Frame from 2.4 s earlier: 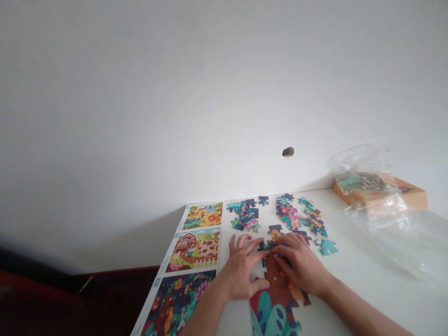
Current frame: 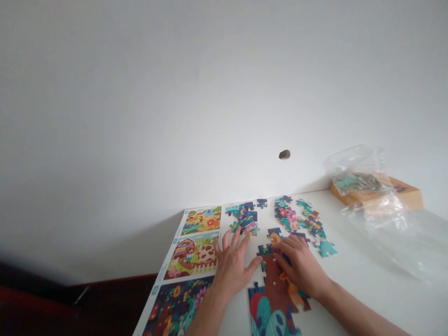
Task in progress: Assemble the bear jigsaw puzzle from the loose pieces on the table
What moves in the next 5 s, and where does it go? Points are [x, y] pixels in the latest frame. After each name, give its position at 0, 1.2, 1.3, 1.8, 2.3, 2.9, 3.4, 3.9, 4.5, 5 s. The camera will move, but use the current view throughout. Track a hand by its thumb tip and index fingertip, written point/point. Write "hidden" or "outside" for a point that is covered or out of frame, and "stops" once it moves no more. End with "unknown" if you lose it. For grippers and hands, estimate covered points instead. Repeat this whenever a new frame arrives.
navy puzzle piece with large red patch: hidden [288, 216] [288, 216] [289, 218] [290, 222] [266, 252] [267, 250] [264, 254] stops
left hand: [257, 257]/[252, 234] [272, 300]/[274, 257] [272, 300]/[274, 258] [268, 286]/[269, 250] [261, 275]/[263, 241] [262, 262]/[262, 245] [258, 258]/[260, 248] [255, 259]/[264, 245] [260, 261]/[259, 240] [256, 260]/[259, 239]
right hand: [277, 253]/[273, 253] [294, 226]/[290, 220] [296, 224]/[292, 217] [294, 226]/[294, 224] [292, 223]/[293, 219] [273, 251]/[271, 243] [271, 251]/[278, 260] [267, 261]/[275, 271] [269, 255]/[272, 268] [268, 258]/[274, 266]

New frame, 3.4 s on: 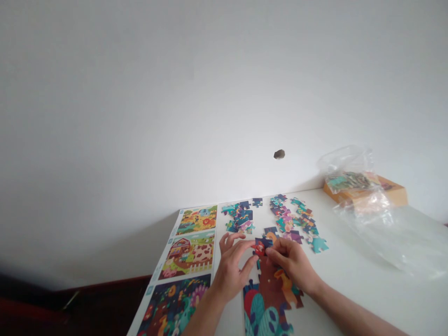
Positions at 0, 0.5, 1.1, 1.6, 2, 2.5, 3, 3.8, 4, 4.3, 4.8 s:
navy puzzle piece with large red patch: [262, 247] [259, 251] [257, 249] [257, 249] [258, 249] [260, 247] [260, 253] stops
left hand: [253, 256]/[256, 246] [250, 257]/[259, 243] [255, 259]/[254, 238] [252, 258]/[254, 237] [251, 258]/[255, 235] [253, 256]/[253, 237] [254, 262]/[255, 245] [257, 268]/[258, 248] [257, 267]/[257, 250] [256, 266]/[257, 251] [256, 263]/[254, 248]
right hand: [266, 249]/[272, 257] [262, 258]/[270, 268] [264, 252]/[267, 265] [263, 255]/[268, 263] [262, 257]/[269, 267] [265, 254]/[272, 267] [264, 259]/[271, 270] [264, 256]/[273, 269] [264, 256]/[272, 268] [264, 257]/[271, 269] [268, 258]/[270, 266]

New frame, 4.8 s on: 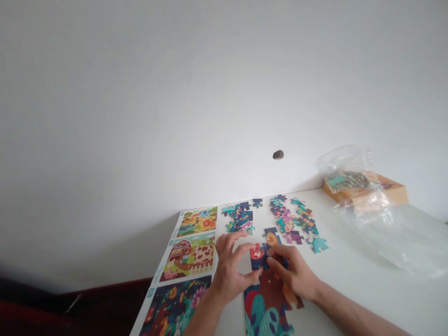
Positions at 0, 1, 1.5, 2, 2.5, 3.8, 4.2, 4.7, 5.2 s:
navy puzzle piece with large red patch: [258, 256] [257, 252] [255, 255] [251, 269] [252, 272] stops
left hand: [257, 264]/[255, 248] [251, 260]/[252, 243] [249, 264]/[250, 246] [241, 282]/[246, 262] [241, 281]/[245, 263] [242, 281]/[245, 265] [243, 281]/[245, 266] [242, 282]/[245, 266] [249, 284]/[250, 263]
right hand: [268, 259]/[271, 267] [269, 251]/[273, 262] [268, 256]/[263, 251] [261, 272]/[261, 270] [263, 272]/[262, 272] [272, 272]/[264, 275] [273, 274]/[263, 277] [276, 275]/[263, 278] [272, 274]/[263, 277]

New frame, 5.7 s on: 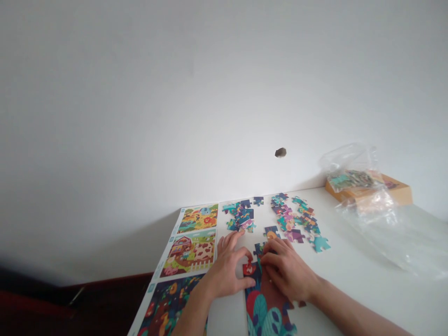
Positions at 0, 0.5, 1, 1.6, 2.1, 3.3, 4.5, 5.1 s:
navy puzzle piece with small red patch: hidden hidden [281, 211] [283, 213] [284, 215] [255, 245] [250, 249] [249, 254]
left hand: [250, 285]/[250, 263] [257, 289]/[261, 254] [266, 318]/[276, 271] [267, 315]/[276, 271] [270, 313]/[276, 272] [253, 258]/[252, 235] [242, 262]/[248, 241] [242, 267]/[247, 250]
right hand: [269, 265]/[263, 268] [282, 231]/[280, 215] [287, 226]/[283, 212] [285, 224]/[285, 220] [286, 222]/[283, 220] [260, 256]/[258, 237] [258, 260]/[254, 242] [258, 267]/[252, 249]

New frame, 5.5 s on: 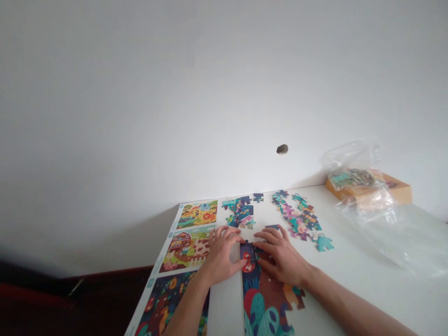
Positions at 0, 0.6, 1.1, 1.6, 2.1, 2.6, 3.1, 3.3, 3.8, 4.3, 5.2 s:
left hand: [243, 261]/[245, 245] [244, 258]/[246, 245] [245, 261]/[255, 255] stops
right hand: [260, 262]/[252, 248] [264, 266]/[254, 256] [267, 267]/[256, 259] [267, 269]/[256, 264] [267, 269]/[256, 263] [267, 269]/[257, 263] [267, 269]/[256, 263] [268, 267]/[257, 261] [272, 257]/[264, 254] [271, 258]/[262, 250] [293, 224]/[292, 215]

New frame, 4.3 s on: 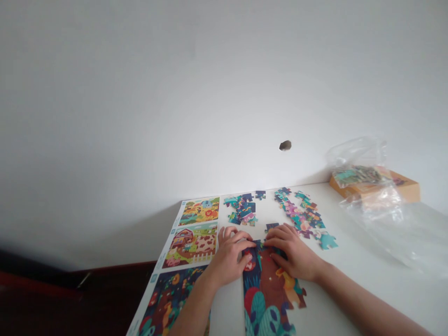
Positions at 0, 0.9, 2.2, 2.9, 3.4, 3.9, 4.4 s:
teal and pink puzzle piece: hidden hidden [291, 214] [274, 234] [256, 242] [259, 240] [305, 205]
left hand: [249, 256]/[258, 250] [246, 255]/[259, 252] [255, 272]/[265, 255] [260, 262]/[259, 229] [254, 244]/[255, 230] [251, 242]/[252, 242] [259, 261]/[263, 246]
right hand: [273, 255]/[264, 247] [295, 221]/[294, 212] [295, 220]/[293, 209] [277, 228]/[281, 230] [267, 247]/[264, 239] [270, 244]/[266, 235] [310, 207]/[310, 200]

